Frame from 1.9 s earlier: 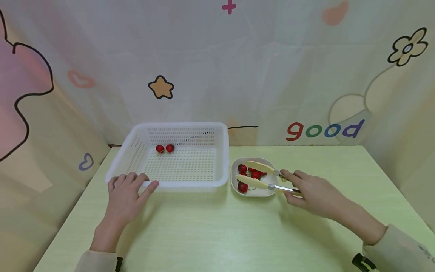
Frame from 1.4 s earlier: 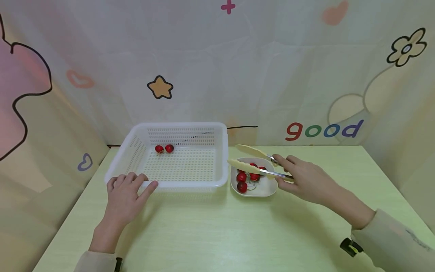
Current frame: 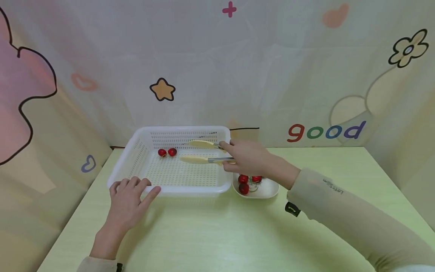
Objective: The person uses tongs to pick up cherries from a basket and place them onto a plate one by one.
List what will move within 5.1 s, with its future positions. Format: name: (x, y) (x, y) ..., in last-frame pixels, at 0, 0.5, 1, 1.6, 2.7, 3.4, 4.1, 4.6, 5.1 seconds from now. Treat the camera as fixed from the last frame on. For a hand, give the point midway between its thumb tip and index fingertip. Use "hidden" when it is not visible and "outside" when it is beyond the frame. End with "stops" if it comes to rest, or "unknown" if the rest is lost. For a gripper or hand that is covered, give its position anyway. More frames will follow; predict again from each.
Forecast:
yellow-tipped metal tongs: (213, 153) (201, 148) (194, 149) (189, 154) (188, 154) (194, 152) (210, 148) (234, 148) (254, 157)
red cherry: (172, 152) (172, 152) (172, 152) (172, 152) (171, 151) (173, 149) (185, 142) (206, 138) (225, 146)
right hand: (224, 153) (211, 150) (204, 152) (200, 158) (199, 158) (207, 157) (223, 152) (244, 151) (264, 161)

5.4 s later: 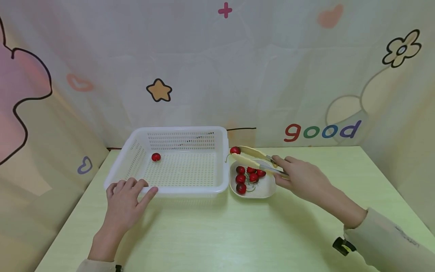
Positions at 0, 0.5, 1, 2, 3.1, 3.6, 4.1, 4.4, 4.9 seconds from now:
yellow-tipped metal tongs: (264, 163) (282, 177) (291, 186) (282, 171) (245, 156) (224, 155) (211, 148) (203, 144) (188, 148)
red cherry: (235, 151) (253, 165) (260, 173) (260, 184) stops
right hand: (273, 166) (289, 179) (298, 187) (289, 173) (256, 160) (236, 157) (221, 150) (214, 146) (199, 152)

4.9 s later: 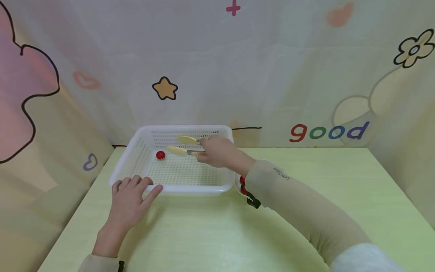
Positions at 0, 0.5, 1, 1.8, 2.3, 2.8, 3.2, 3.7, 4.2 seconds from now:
yellow-tipped metal tongs: (193, 147) (180, 153) (179, 156) (180, 154) (180, 151) (185, 150) (199, 149) (219, 146) (244, 152)
red cherry: (160, 155) (160, 155) (160, 155) (163, 152) (160, 147) (161, 145) (172, 141) (189, 134) (213, 137)
right hand: (204, 151) (193, 160) (192, 162) (192, 159) (193, 156) (199, 154) (212, 153) (232, 151) (256, 158)

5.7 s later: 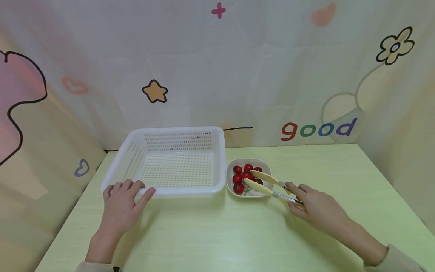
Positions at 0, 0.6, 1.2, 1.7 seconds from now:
yellow-tipped metal tongs: (277, 189) (278, 189) (299, 176) (324, 174)
right hand: (285, 190) (286, 190) (304, 179) (325, 179)

